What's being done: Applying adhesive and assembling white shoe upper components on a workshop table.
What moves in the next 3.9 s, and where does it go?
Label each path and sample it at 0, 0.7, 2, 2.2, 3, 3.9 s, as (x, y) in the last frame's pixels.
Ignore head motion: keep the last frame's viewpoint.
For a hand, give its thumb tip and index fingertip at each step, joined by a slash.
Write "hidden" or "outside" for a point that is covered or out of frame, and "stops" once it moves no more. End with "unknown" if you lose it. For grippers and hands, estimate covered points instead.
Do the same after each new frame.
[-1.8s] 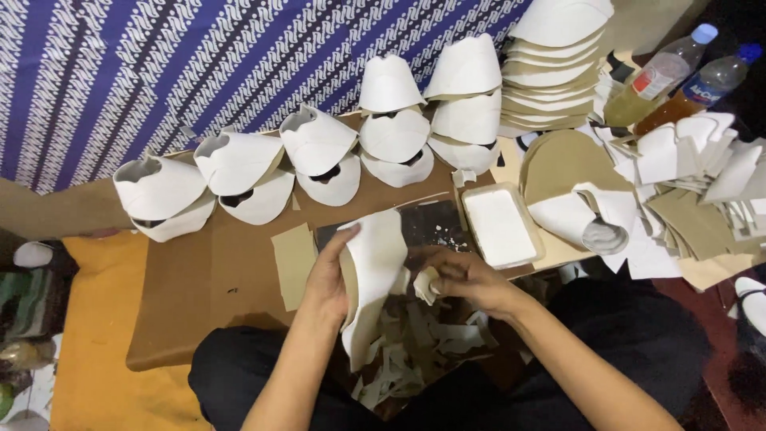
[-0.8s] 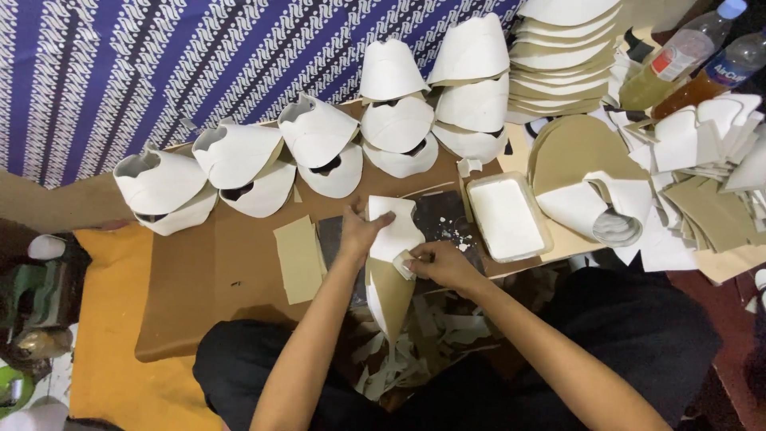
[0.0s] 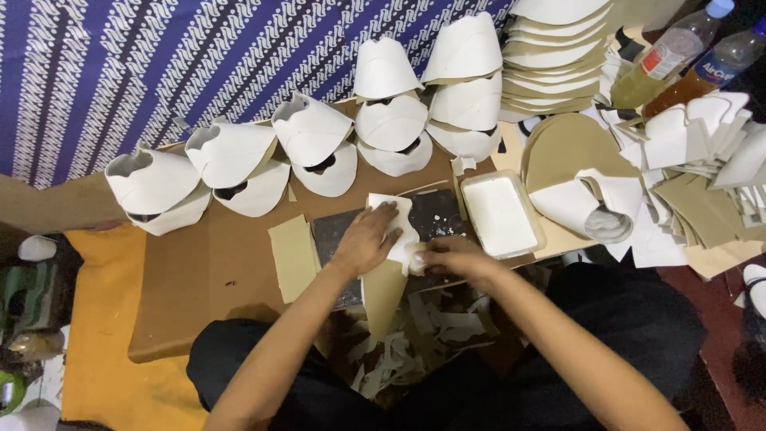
small beige glue sponge: (414, 257) (496, 194) (402, 199) (376, 229) (369, 242) (399, 261)
left hand: (399, 230)/(397, 210) (402, 271)/(388, 220) (397, 273)/(367, 218) stops
right hand: (419, 256)/(424, 251) (499, 200)/(502, 198) (403, 206)/(404, 199) (377, 236)/(377, 231) (374, 242)/(365, 242) (402, 265)/(397, 259)

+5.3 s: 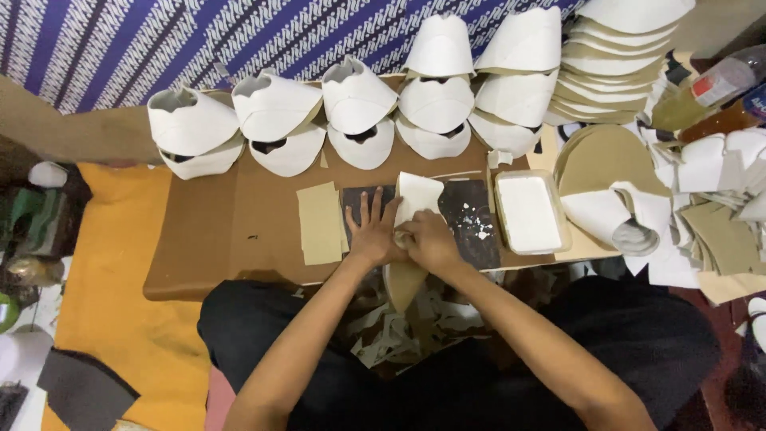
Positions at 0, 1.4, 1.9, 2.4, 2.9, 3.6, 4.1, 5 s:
white and tan shoe upper: (413, 215) (414, 236) (415, 237) (416, 235) (418, 237) (415, 206) (411, 220) (412, 231)
small beige glue sponge: (402, 238) (433, 257) (446, 213) (436, 190) (443, 176) (402, 235) (405, 235) (417, 224)
left hand: (408, 252)/(395, 199) (423, 260)/(396, 200) (425, 262)/(398, 201) (427, 261)/(397, 202) (427, 263)/(398, 202) (416, 255)/(397, 197) (416, 254)/(396, 198) (421, 259)/(404, 199)
right hand: (406, 235)/(399, 233) (435, 258)/(429, 254) (449, 213)/(446, 210) (437, 192)/(435, 186) (448, 183)/(445, 179) (408, 234)/(404, 231) (408, 236)/(405, 231) (423, 226)/(417, 230)

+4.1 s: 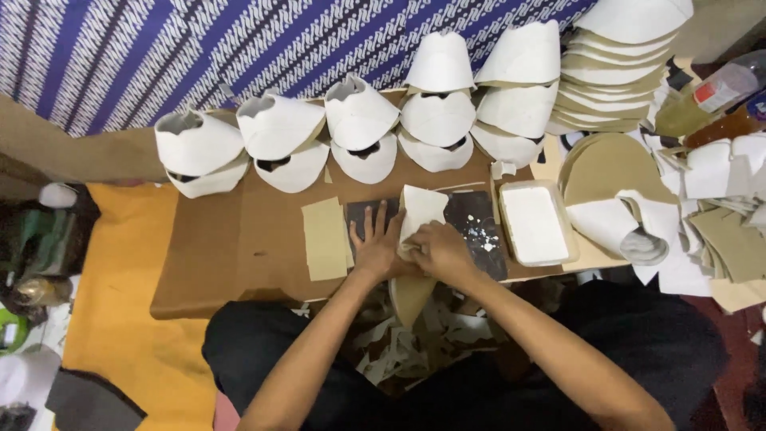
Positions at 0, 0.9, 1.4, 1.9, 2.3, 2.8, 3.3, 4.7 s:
white and tan shoe upper: (415, 233) (417, 245) (418, 245) (418, 246) (421, 247) (416, 251) (425, 229) (388, 202)
small beige glue sponge: (409, 249) (422, 237) (439, 265) (447, 222) (446, 190) (455, 184) (471, 195) (477, 221)
left hand: (421, 267)/(400, 212) (426, 272)/(407, 213) (427, 275)/(408, 213) (427, 275)/(408, 213) (427, 275)/(410, 213) (425, 193)/(395, 201) (404, 161)/(435, 179) (344, 206)/(373, 173)
right hand: (412, 250)/(409, 245) (428, 240)/(421, 243) (440, 269)/(434, 263) (452, 225)/(451, 221) (447, 187)/(450, 191) (460, 190)/(466, 195) (471, 206)/(472, 191) (489, 224)/(476, 221)

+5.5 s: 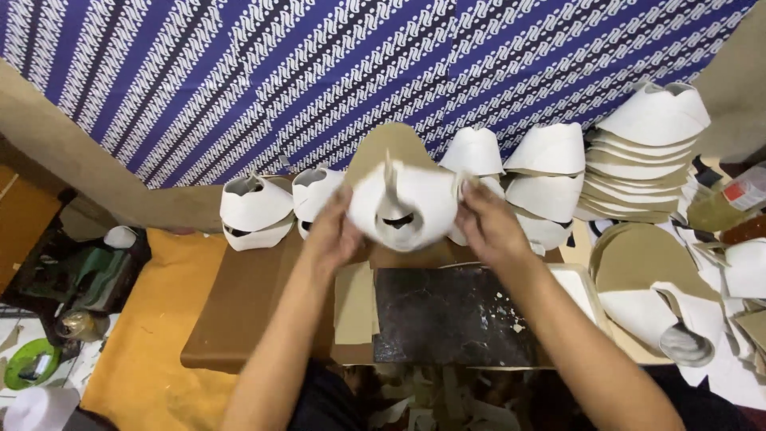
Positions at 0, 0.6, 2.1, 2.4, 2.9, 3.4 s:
white and tan shoe upper: (399, 192) (394, 158) (422, 142) (425, 152) stops
small beige glue sponge: (462, 184) (440, 139) (489, 319) (485, 317) (480, 312) (502, 312)
left hand: (348, 186)/(353, 178) (358, 142)/(350, 140) (437, 167)/(430, 151) (649, 315)/(657, 296) (663, 349)/(662, 349) (679, 352)/(703, 356)
right hand: (466, 180)/(463, 178) (437, 139)/(442, 139) (486, 326)/(492, 312) (484, 311)/(487, 305) (478, 322)/(484, 310) (501, 331)/(498, 305)

